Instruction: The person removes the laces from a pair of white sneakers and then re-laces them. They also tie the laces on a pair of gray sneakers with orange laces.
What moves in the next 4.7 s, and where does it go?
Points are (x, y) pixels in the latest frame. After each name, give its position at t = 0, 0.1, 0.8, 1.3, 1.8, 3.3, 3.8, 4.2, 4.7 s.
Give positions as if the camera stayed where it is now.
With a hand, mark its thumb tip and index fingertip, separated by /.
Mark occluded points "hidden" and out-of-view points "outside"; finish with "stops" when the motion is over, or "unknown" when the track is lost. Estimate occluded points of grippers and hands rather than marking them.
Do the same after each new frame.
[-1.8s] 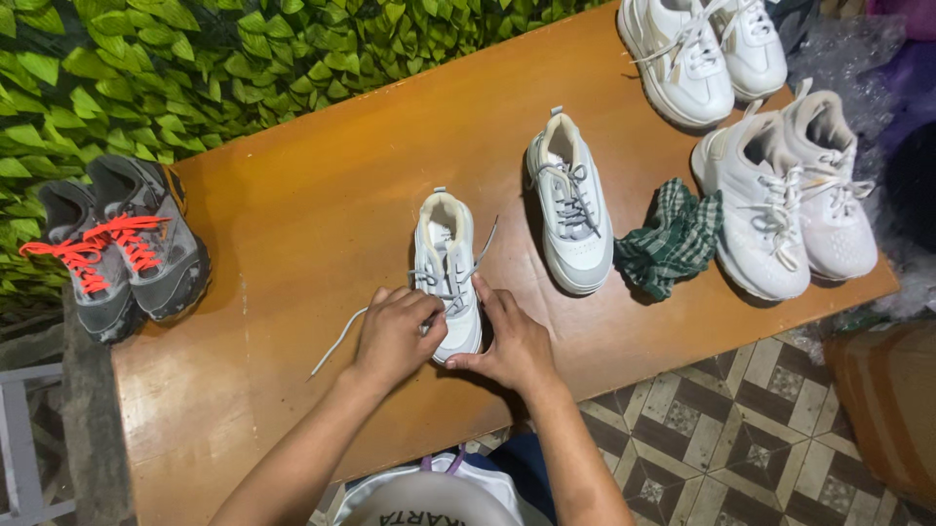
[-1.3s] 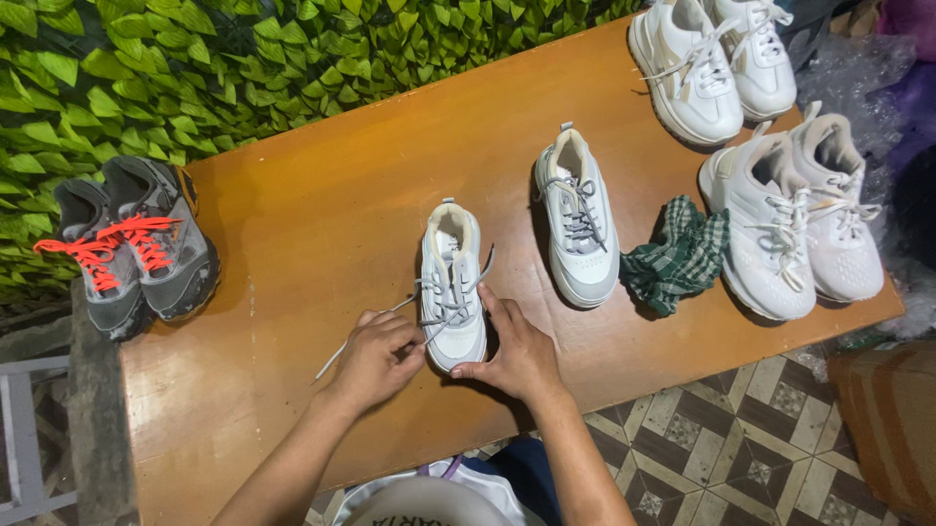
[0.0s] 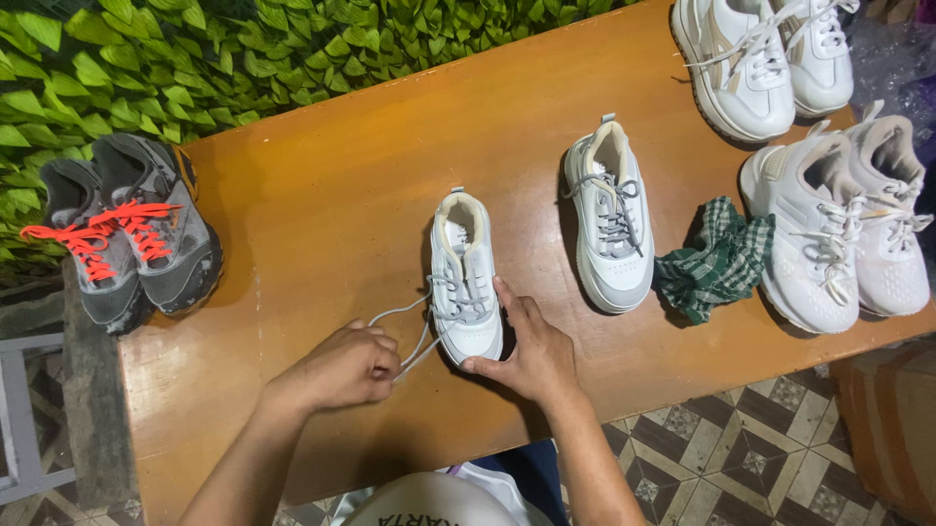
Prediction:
white and gray sneaker: (465, 281) (465, 279) (477, 273) (472, 274) (475, 282) (472, 250) stops
gray shoelace: (429, 321) (422, 321) (447, 316) (460, 300) (465, 311) (450, 300) (457, 290) (445, 314) (457, 300)
left hand: (384, 389)/(376, 382) (381, 381)/(371, 378) (422, 315)/(418, 301) (457, 308)/(454, 284) (454, 313)/(440, 292) (450, 337)/(450, 342) (452, 282)/(443, 274) (430, 355)/(428, 352) (446, 284)/(441, 279)
right hand: (467, 369)/(502, 277) (467, 368)/(504, 275) (477, 315)/(482, 301) (483, 319)/(485, 305) (483, 347)/(481, 326) (464, 345)/(483, 319) (464, 342)/(486, 315) (455, 338)/(485, 311) (449, 340)/(484, 309)

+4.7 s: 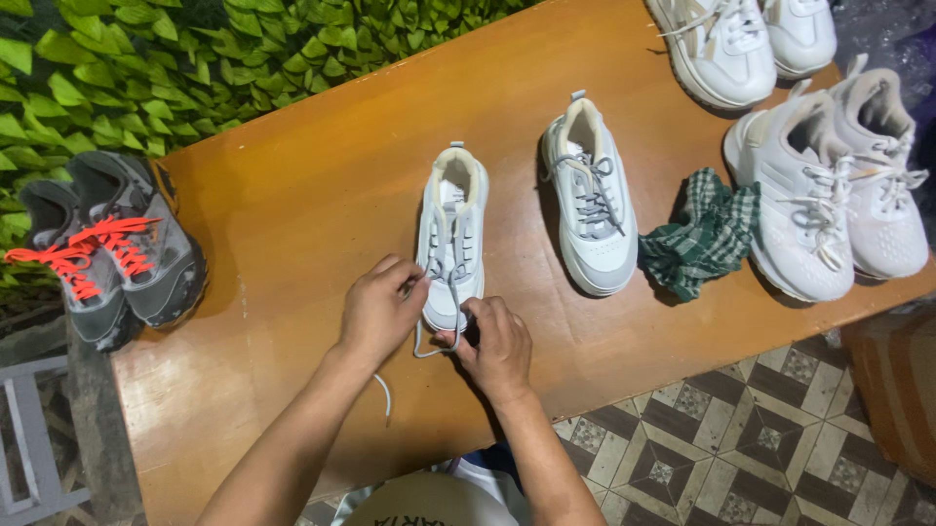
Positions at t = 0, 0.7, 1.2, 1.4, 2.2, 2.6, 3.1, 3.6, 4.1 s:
gray shoelace: (443, 297) (451, 278) (459, 269) (462, 268) (469, 266) (466, 265) (453, 256) stops
left hand: (429, 281)/(424, 276) (395, 305)/(404, 294) (415, 315)/(407, 303) (420, 308)/(412, 297) (311, 218)/(299, 179) (435, 294)/(436, 284) (415, 263)/(409, 250) (457, 301)/(460, 292) (457, 314)/(460, 302)
right hand: (437, 337)/(469, 304) (607, 248)/(577, 229) (470, 311)/(476, 291) (464, 311)/(478, 285) (461, 310)/(474, 283) (464, 311)/(476, 283) (463, 311)/(477, 282) (438, 340)/(478, 279) (442, 337)/(478, 278)

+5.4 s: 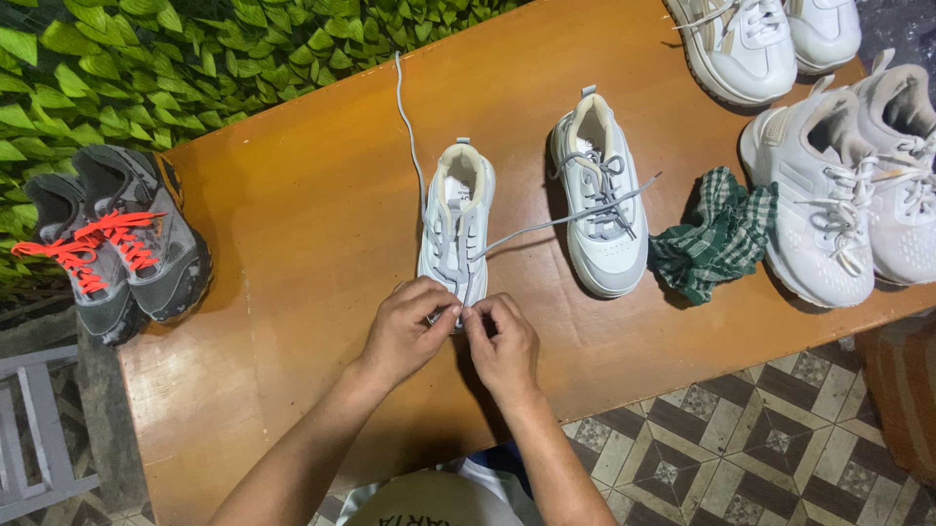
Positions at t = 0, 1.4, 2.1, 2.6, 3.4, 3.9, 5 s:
gray shoelace: (456, 270) (446, 293) (454, 312) (452, 290) (439, 291) (442, 288) (431, 313)
left hand: (454, 310)/(454, 303) (458, 312)/(452, 306) (453, 362)/(450, 343) (433, 290)/(437, 276) (423, 312)/(430, 303) (430, 288)/(424, 287) (434, 295)/(430, 293)
right hand: (468, 305)/(476, 310) (426, 390)/(438, 390) (470, 351)/(475, 359) (436, 328)/(448, 306) (444, 319)/(440, 304) (445, 329)/(437, 314) (431, 376)/(423, 367)

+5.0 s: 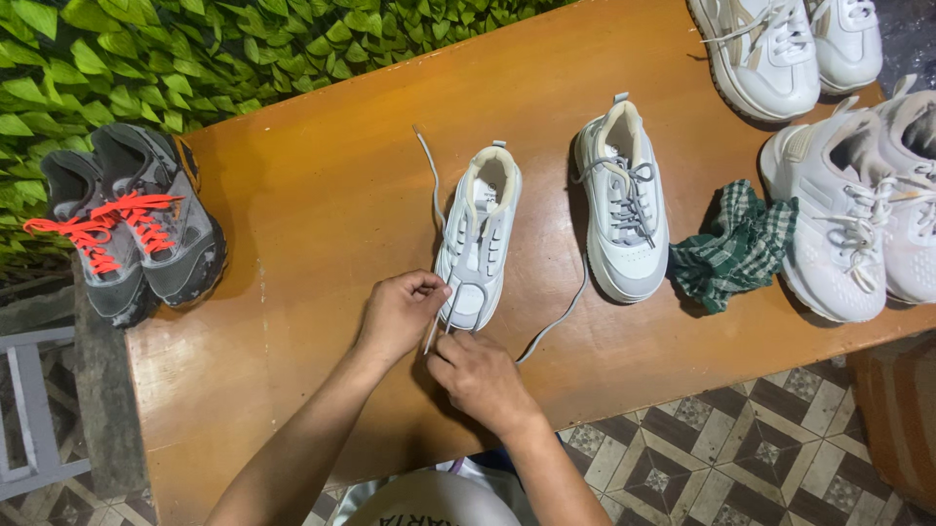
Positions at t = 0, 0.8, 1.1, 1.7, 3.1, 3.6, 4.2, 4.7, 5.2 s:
white and gray sneaker: (478, 240) (474, 236) (481, 232) (481, 232) (473, 236) (476, 239) (476, 236) (357, 200) (258, 198)
gray shoelace: (446, 308) (458, 327) (449, 328) (465, 325) (563, 296) (563, 298) (587, 308) stops
left hand: (448, 290)/(444, 288) (443, 306)/(442, 311) (434, 351)/(431, 357) (441, 309)/(435, 292) (438, 307)/(451, 271) (441, 307)/(453, 273) (443, 309)/(426, 264) (366, 303)/(335, 254) (298, 292)/(269, 254)
right hand: (443, 371)/(437, 362) (425, 390)/(436, 388) (435, 325)/(451, 329) (442, 347)/(458, 347) (621, 291)/(643, 281) (608, 289)/(620, 287) (456, 326)/(507, 272) (378, 302)/(406, 232) (298, 289)/(316, 218)

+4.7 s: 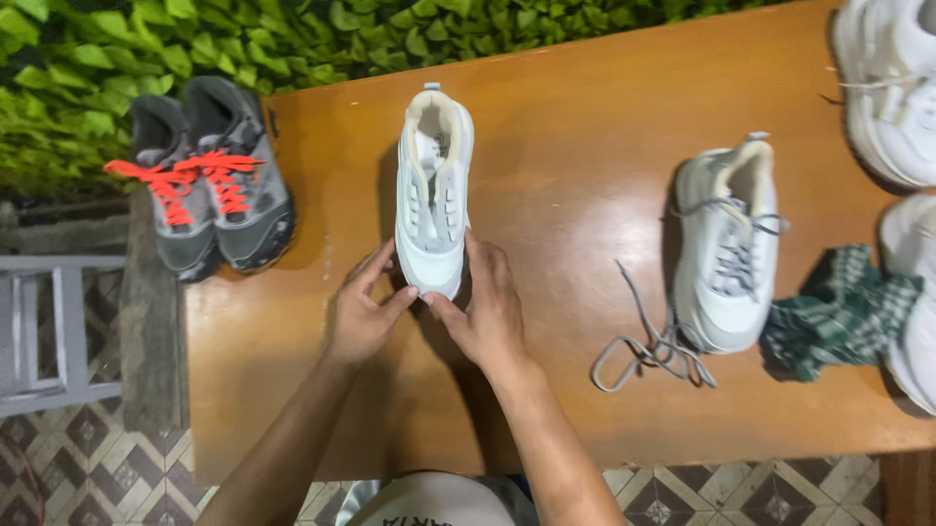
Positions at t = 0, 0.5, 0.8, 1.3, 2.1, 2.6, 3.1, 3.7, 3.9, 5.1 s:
white and gray sneaker: (433, 193) (330, 174) (324, 195) stops
white and gray sneaker: (727, 245) (727, 245) (727, 245) (727, 245) (727, 245) (727, 245) (727, 245) (727, 245) (727, 245) (668, 234)
gray shoelace: (654, 351) (654, 351) (654, 351) (601, 334) (588, 337) (561, 340) (557, 343) (445, 283) (456, 286) (545, 152)
left hand: (415, 294)/(391, 240) (345, 271)/(321, 228) (331, 260)/(302, 228) (521, 314)/(533, 288) (453, 277)/(453, 270) (485, 328)/(485, 320) (506, 347)/(509, 342) (225, 238)/(215, 240) (302, 288)/(307, 283) (534, 238)/(534, 236)
right hand: (431, 297)/(472, 231) (350, 269)/(378, 201) (365, 280)/(388, 215) (617, 342)/(639, 329) (617, 345)/(627, 354) (596, 333)/(597, 327) (535, 357)/(540, 330) (605, 317)/(602, 321) (570, 373)/(565, 368) (609, 306)/(643, 257)

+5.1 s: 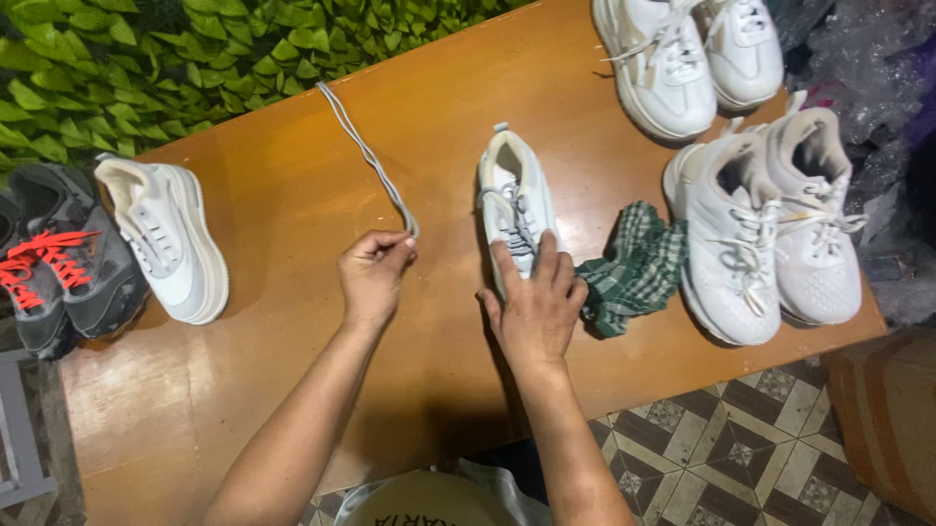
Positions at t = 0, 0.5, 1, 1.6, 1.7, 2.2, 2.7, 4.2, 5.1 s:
white and gray sneaker: (516, 216) (558, 193) (366, 264) (340, 317) (340, 317) (340, 317) (340, 317) (355, 319) (375, 318)
gray shoelace: (369, 158) (439, 215) stops
gray shoelace: (515, 219) (515, 219) (515, 219) (347, 314) (337, 316) (340, 311) (329, 322) (323, 326) (346, 312)
left hand: (411, 241)/(411, 239) (504, 336)/(510, 326) (363, 359)/(365, 348) (342, 306)/(342, 297) (330, 300)/(327, 296) (230, 324)/(228, 321) (356, 341)/(338, 300) (345, 325)/(336, 310) (331, 310)/(328, 302)
right hand: (485, 294)/(500, 242) (533, 273)/(611, 200) (394, 338)/(406, 257) (374, 323)/(382, 310) (374, 314)/(379, 308) (524, 253)/(521, 256) (362, 320)/(358, 294) (359, 339)/(361, 332) (424, 288)/(442, 262)

